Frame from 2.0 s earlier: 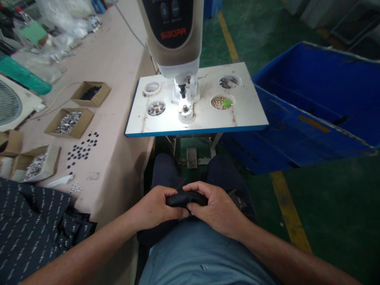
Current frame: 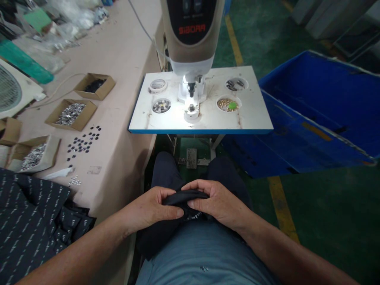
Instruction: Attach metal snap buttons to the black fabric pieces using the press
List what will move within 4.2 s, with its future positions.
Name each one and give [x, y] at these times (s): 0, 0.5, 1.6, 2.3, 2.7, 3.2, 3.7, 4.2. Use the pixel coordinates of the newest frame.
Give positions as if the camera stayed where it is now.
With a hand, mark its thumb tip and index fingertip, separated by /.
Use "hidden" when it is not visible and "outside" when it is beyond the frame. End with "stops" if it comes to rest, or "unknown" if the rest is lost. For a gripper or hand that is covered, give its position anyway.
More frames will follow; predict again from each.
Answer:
black patterned fabric piece: [183, 207] [190, 217] [190, 224] [189, 225] [190, 225] [190, 223] [184, 207] [179, 203]
left hand: [185, 215]/[181, 213] [174, 210]/[182, 211] [168, 218]/[182, 224] [172, 220]/[184, 222] [174, 219]/[187, 221] [171, 215]/[183, 217] [179, 212]/[179, 207] [181, 207]/[183, 176]
right hand: [189, 205]/[181, 193] [208, 208]/[191, 206] [191, 219]/[180, 213] [190, 221]/[185, 224] [191, 218]/[184, 215] [199, 212]/[192, 201] [197, 201]/[191, 198] [194, 196]/[188, 191]

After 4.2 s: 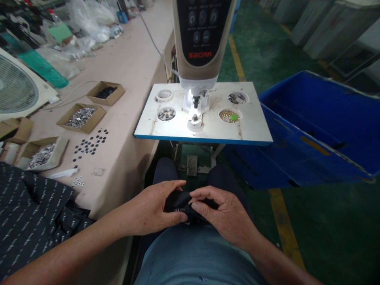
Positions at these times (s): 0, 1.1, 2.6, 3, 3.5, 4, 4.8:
black patterned fabric piece: [180, 209] [185, 217] [181, 224] [182, 225] [183, 230] [184, 220] [180, 212]
left hand: [182, 213]/[184, 183] [174, 224]/[181, 222] [171, 230]/[176, 232] [162, 227]/[173, 234] [164, 224]/[169, 232] [177, 227]/[175, 224] [182, 222]/[175, 221]
right hand: [195, 203]/[189, 197] [196, 213]/[191, 210] [188, 223]/[182, 208] [191, 230]/[178, 218] [179, 280]/[175, 217] [194, 225]/[178, 203] [189, 218]/[180, 199]

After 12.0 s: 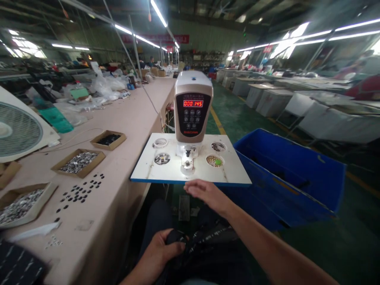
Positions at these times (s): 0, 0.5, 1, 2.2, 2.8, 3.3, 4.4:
black patterned fabric piece: [199, 244] [188, 255] [185, 221] [188, 182] [187, 182] [185, 185] [186, 188]
left hand: [187, 245]/[187, 242] [187, 255]/[183, 254] [186, 196]/[187, 196] [187, 165]/[188, 166] [187, 162]/[186, 165] [186, 162]/[180, 165] [186, 163]/[182, 165]
right hand: [188, 189]/[185, 186] [188, 249]/[192, 255] [188, 191]/[191, 197] [190, 160]/[193, 164] [189, 158]/[190, 161] stops

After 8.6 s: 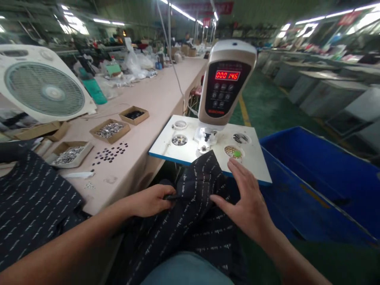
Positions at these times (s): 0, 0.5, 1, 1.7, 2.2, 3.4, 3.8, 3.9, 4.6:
black patterned fabric piece: [187, 210] [174, 225] [171, 219] [161, 222] [146, 226] hidden hidden [139, 205] [171, 234]
small dark metal snap button: hidden hidden hidden hidden hidden [110, 157] [118, 162] [133, 166] [179, 221]
left hand: [174, 204]/[176, 208] [178, 210]/[179, 197] [172, 194]/[178, 198] [173, 198]/[176, 200] [170, 207]/[166, 208] unknown
right hand: [211, 196]/[219, 165] [187, 197]/[190, 199] [187, 199]/[186, 198] [182, 192]/[186, 192] [176, 194]/[175, 191] [112, 158]/[111, 161] [119, 163]/[119, 162] [133, 169]/[134, 165] [180, 226]/[178, 217]

